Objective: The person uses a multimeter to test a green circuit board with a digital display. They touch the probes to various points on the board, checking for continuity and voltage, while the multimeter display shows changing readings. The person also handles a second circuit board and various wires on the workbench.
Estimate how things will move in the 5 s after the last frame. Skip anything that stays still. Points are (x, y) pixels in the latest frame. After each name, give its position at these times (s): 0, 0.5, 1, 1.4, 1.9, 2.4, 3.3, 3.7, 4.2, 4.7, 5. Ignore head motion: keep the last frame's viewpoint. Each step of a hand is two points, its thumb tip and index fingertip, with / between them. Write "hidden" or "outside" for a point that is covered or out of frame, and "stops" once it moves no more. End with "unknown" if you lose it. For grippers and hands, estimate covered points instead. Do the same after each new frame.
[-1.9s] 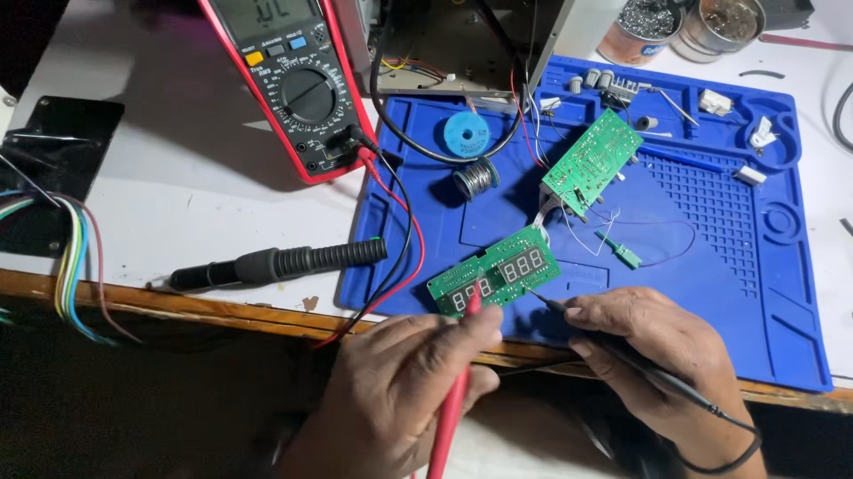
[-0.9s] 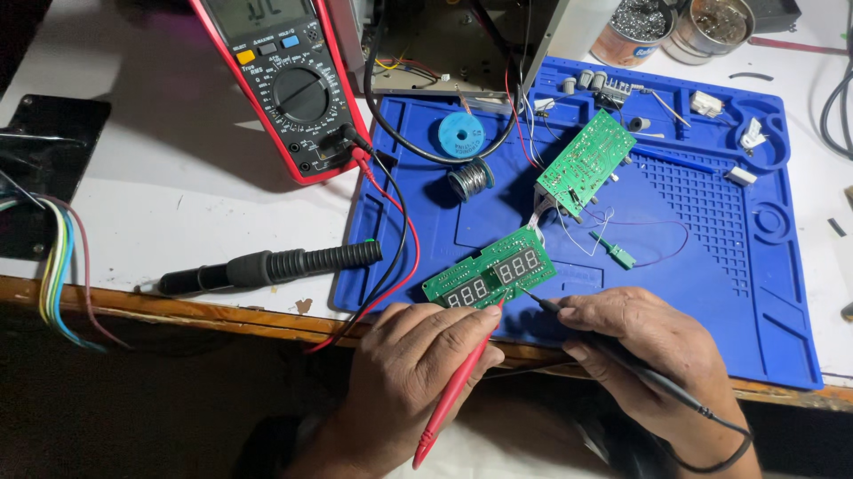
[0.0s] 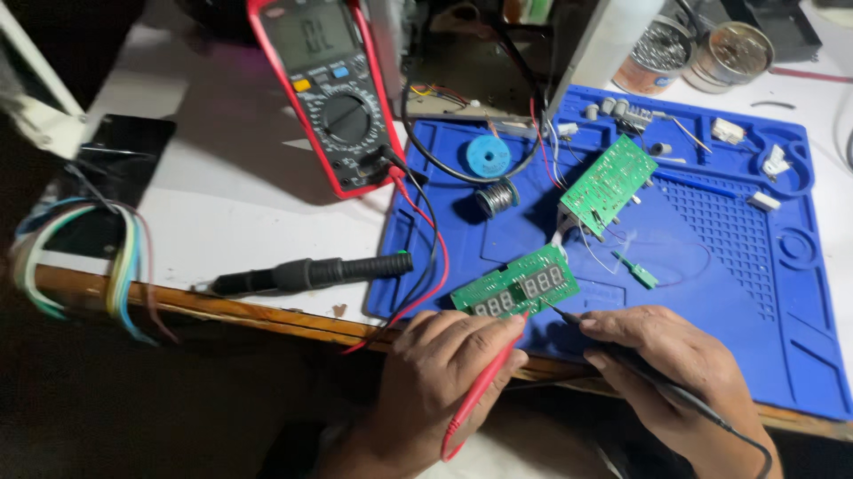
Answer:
red multimeter probe: (485, 377) (487, 375) (485, 375) (485, 371) (492, 360) (482, 364) (503, 319) (470, 288) (455, 264) (456, 263) (447, 264)
black multimeter probe: (630, 358) (621, 347) (636, 368) (634, 362) (630, 351) (636, 366) (682, 356) (673, 356) (667, 358) stops
green circuit board with digital display: (514, 289) (514, 289) (514, 289) (514, 289) (514, 289) (514, 289) (532, 282) (521, 255) stops
left hand: (524, 350)/(523, 320) (524, 349)/(516, 321) (522, 350)/(520, 323) (521, 349)/(521, 321) (530, 339)/(522, 318) (522, 348)/(520, 318) (529, 332)/(526, 277) (501, 275)/(501, 252) (490, 246)/(487, 237) (495, 244)/(488, 249) (489, 249)/(487, 247)
right hand: (592, 358)/(585, 333) (596, 354)/(585, 331) (594, 360)/(590, 337) (593, 357)/(589, 333) (600, 353)/(587, 332) (594, 358)/(590, 336) (639, 343)/(636, 318) (637, 349)/(633, 319) (631, 354)/(633, 323) (631, 352)/(626, 322) (630, 354)/(626, 322)

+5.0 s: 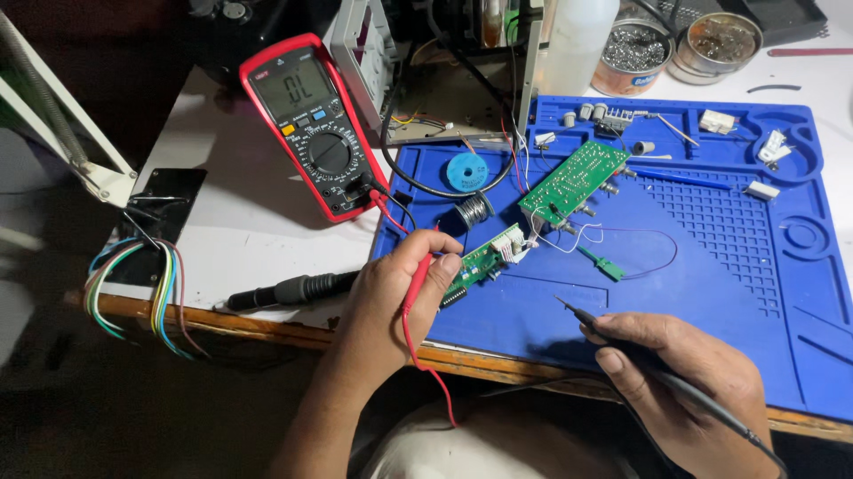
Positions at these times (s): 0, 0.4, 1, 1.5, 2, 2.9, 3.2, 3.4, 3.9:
red multimeter probe: (418, 277) (419, 280) (428, 298) (474, 325) (467, 355) (474, 406) stops
black multimeter probe: (642, 357) (642, 357) (643, 360) (630, 371) (611, 366) stops
green circuit board with digital display: (480, 262) (481, 263) (480, 274) (511, 297) (508, 300) stops
left hand: (454, 260)/(459, 259) (455, 268)/(463, 262) (470, 292)/(462, 271) (509, 336)/(503, 310) (496, 341)/(482, 291) (502, 376)/(499, 349) stops
right hand: (607, 356)/(602, 324) (608, 354)/(602, 324) (603, 356)/(599, 326) (598, 374)/(594, 349) (562, 359)/(560, 340) (565, 355)/(563, 345) (566, 357)/(563, 347) stops

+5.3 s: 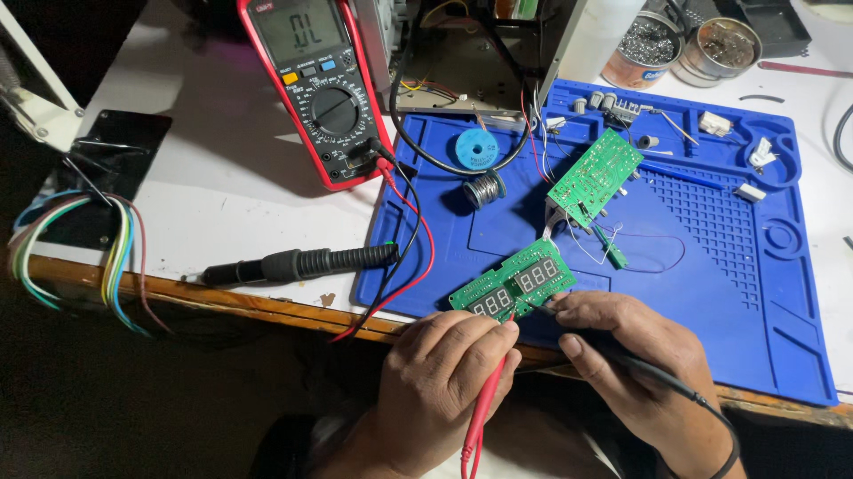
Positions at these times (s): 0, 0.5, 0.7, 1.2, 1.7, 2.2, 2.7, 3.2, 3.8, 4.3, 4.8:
red multimeter probe: (489, 389) (491, 382) (490, 384) (459, 393) (462, 391) (467, 390) (469, 388) (465, 386) (469, 388) (461, 390) (454, 408)
left hand: (518, 348)/(513, 328) (517, 345)/(510, 324) (517, 346)/(511, 328) (495, 361)/(496, 335) (497, 359)/(496, 335) (502, 351)/(497, 331) (503, 350)/(498, 333) (502, 351)/(498, 330) (503, 344)/(498, 331) (499, 355)/(496, 334) (493, 381)/(492, 349)

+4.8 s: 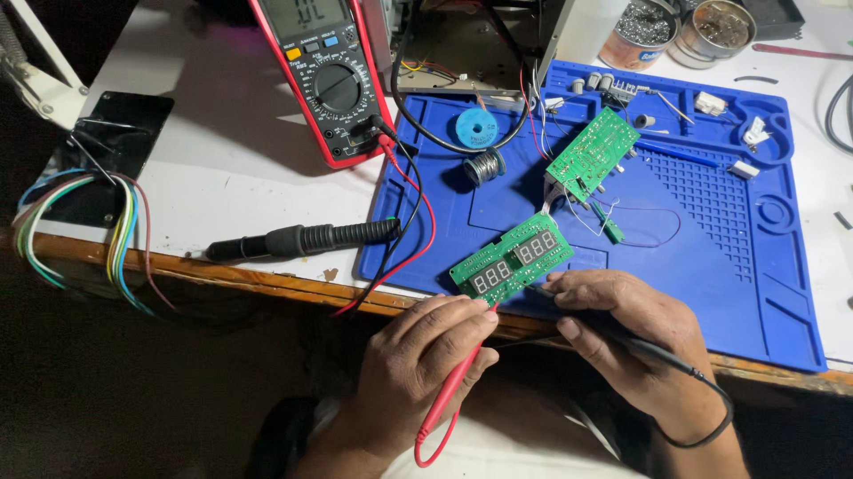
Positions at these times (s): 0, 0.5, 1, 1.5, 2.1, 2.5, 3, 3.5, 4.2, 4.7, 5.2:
red multimeter probe: (456, 375) (449, 377) (488, 363) (488, 357) (488, 353) (484, 354) (483, 360) (483, 359) (452, 303) (420, 261) (416, 252)
black multimeter probe: (613, 333) (604, 333) (621, 312) (620, 313) (616, 310) (617, 315) (612, 315) (612, 318) (641, 303) (629, 303) (626, 303)
green circuit board with digital display: (512, 259) (512, 259) (512, 259) (512, 259) (512, 259) (512, 259) (512, 259) (512, 259) (508, 238) (497, 223) (494, 222)
left hand: (495, 349)/(493, 319) (485, 352)/(481, 322) (523, 332)/(516, 303) (522, 321)/(513, 298) (519, 317)/(513, 296) (517, 319)/(512, 300) (517, 321)/(512, 301) (516, 322)/(512, 300) (483, 279)/(477, 253) (449, 233)/(451, 224) (447, 230)/(449, 222)
right hand: (565, 320)/(562, 308) (557, 323)/(558, 315) (572, 300)/(568, 291) (569, 302)/(563, 294) (569, 304)/(560, 293) (569, 305)/(566, 297) (564, 306)/(561, 295) (563, 308)/(561, 295) (614, 295)/(614, 278) (607, 305)/(604, 287) (605, 305)/(601, 290)

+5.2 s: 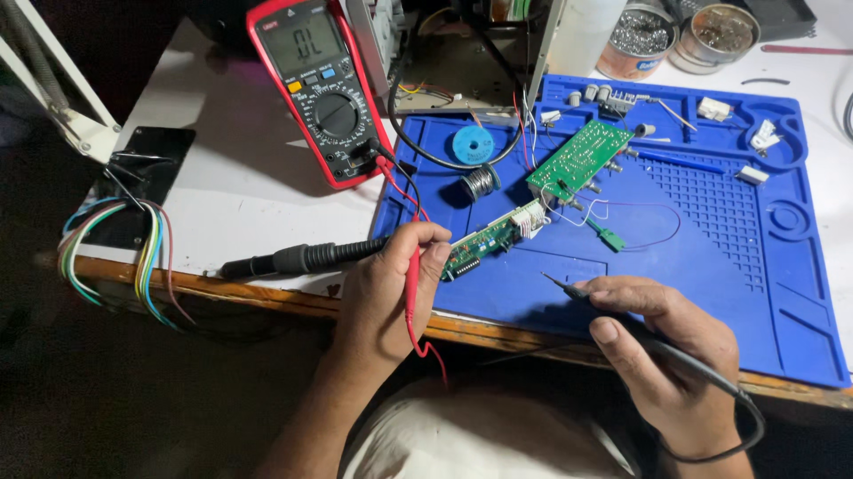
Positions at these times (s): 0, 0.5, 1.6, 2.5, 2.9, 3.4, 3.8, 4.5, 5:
red multimeter probe: (413, 270) (445, 320) (487, 327) (493, 332) (503, 332) (500, 333) (501, 328) (498, 334) (498, 336)
black multimeter probe: (621, 319) (633, 322) (594, 280) (605, 277) (604, 277) stops
green circuit board with digital display: (489, 239) (507, 265) (517, 266) (519, 270) (517, 269) (513, 267) stops
left hand: (441, 249)/(446, 240) (489, 312)/(473, 288) (519, 307)/(498, 250) (520, 301)/(508, 278) (512, 294)/(513, 286) (511, 295)/(512, 286) (515, 294)/(509, 285) (512, 299)/(510, 287) (507, 292)/(509, 290)
right hand: (600, 321)/(596, 305) (606, 316)/(607, 302) (563, 280)/(566, 258) (570, 269)/(584, 264) (566, 269)/(578, 262) (560, 264)/(570, 264) (569, 262)/(576, 261) (559, 262)/(569, 260) (561, 266)/(566, 266)

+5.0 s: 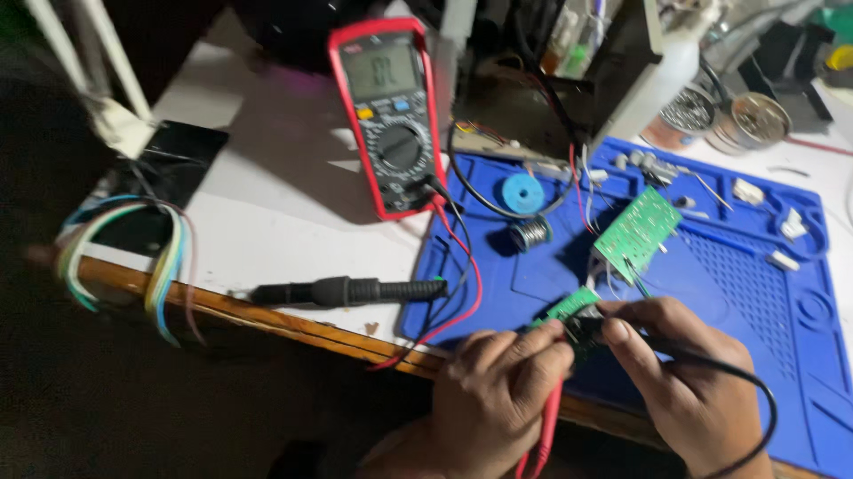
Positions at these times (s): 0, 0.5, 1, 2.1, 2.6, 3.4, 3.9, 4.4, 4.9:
red multimeter probe: (553, 399) (554, 396) (545, 395) (552, 383) (562, 382) (468, 278) (462, 266) stops
black multimeter probe: (648, 341) (648, 337) (675, 343) (685, 353) (673, 348) (706, 356) (685, 375) (664, 371) (662, 372)
green circuit board with digital display: (569, 326) (566, 330) (577, 329) (581, 326) (575, 322) (542, 291) stops
left hand: (564, 353)/(567, 351) (551, 353)/(567, 350) (570, 368)/(567, 350) (575, 367)/(580, 338) (561, 364)/(573, 357) (510, 269)/(508, 270) (503, 261)/(504, 267) stops
right hand: (610, 328)/(611, 328) (612, 325)/(607, 328) (640, 325)/(639, 320) (641, 335)/(641, 322) (636, 335)/(632, 313) (675, 342)/(669, 313) (650, 350)/(631, 340) (622, 350)/(607, 342) (621, 355)/(607, 345)

